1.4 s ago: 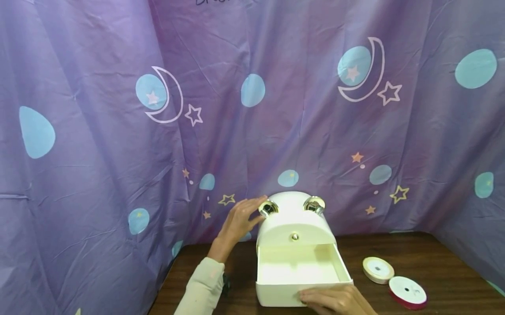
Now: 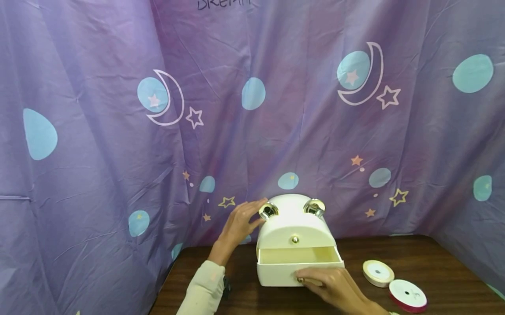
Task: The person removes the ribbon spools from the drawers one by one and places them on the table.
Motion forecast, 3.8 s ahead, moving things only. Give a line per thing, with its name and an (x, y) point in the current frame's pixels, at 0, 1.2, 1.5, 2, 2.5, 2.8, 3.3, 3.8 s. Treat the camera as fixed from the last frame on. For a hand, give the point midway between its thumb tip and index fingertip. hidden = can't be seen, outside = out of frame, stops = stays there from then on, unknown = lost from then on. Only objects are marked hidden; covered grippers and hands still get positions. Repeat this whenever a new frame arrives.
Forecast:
right hand: (305, 276) (302, 260) (303, 260) (311, 267) (306, 279) (304, 279) stops

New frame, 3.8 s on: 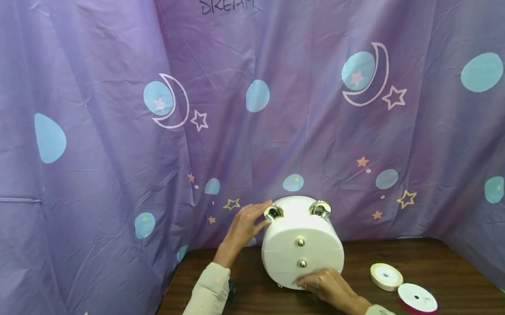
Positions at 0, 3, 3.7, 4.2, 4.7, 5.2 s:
white curved-base drawer with gold knob: (302, 282) (308, 302) stops
right hand: (306, 282) (309, 314) (309, 290) stops

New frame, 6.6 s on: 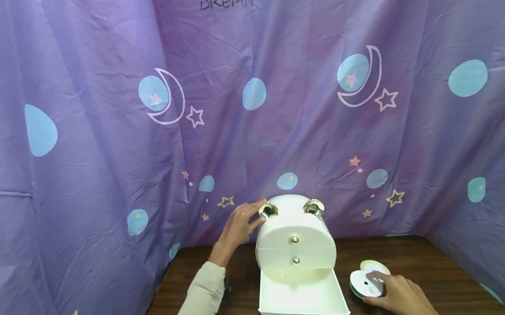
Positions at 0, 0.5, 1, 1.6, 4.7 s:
right hand: (369, 284) (371, 292) (374, 293) (375, 293) unknown

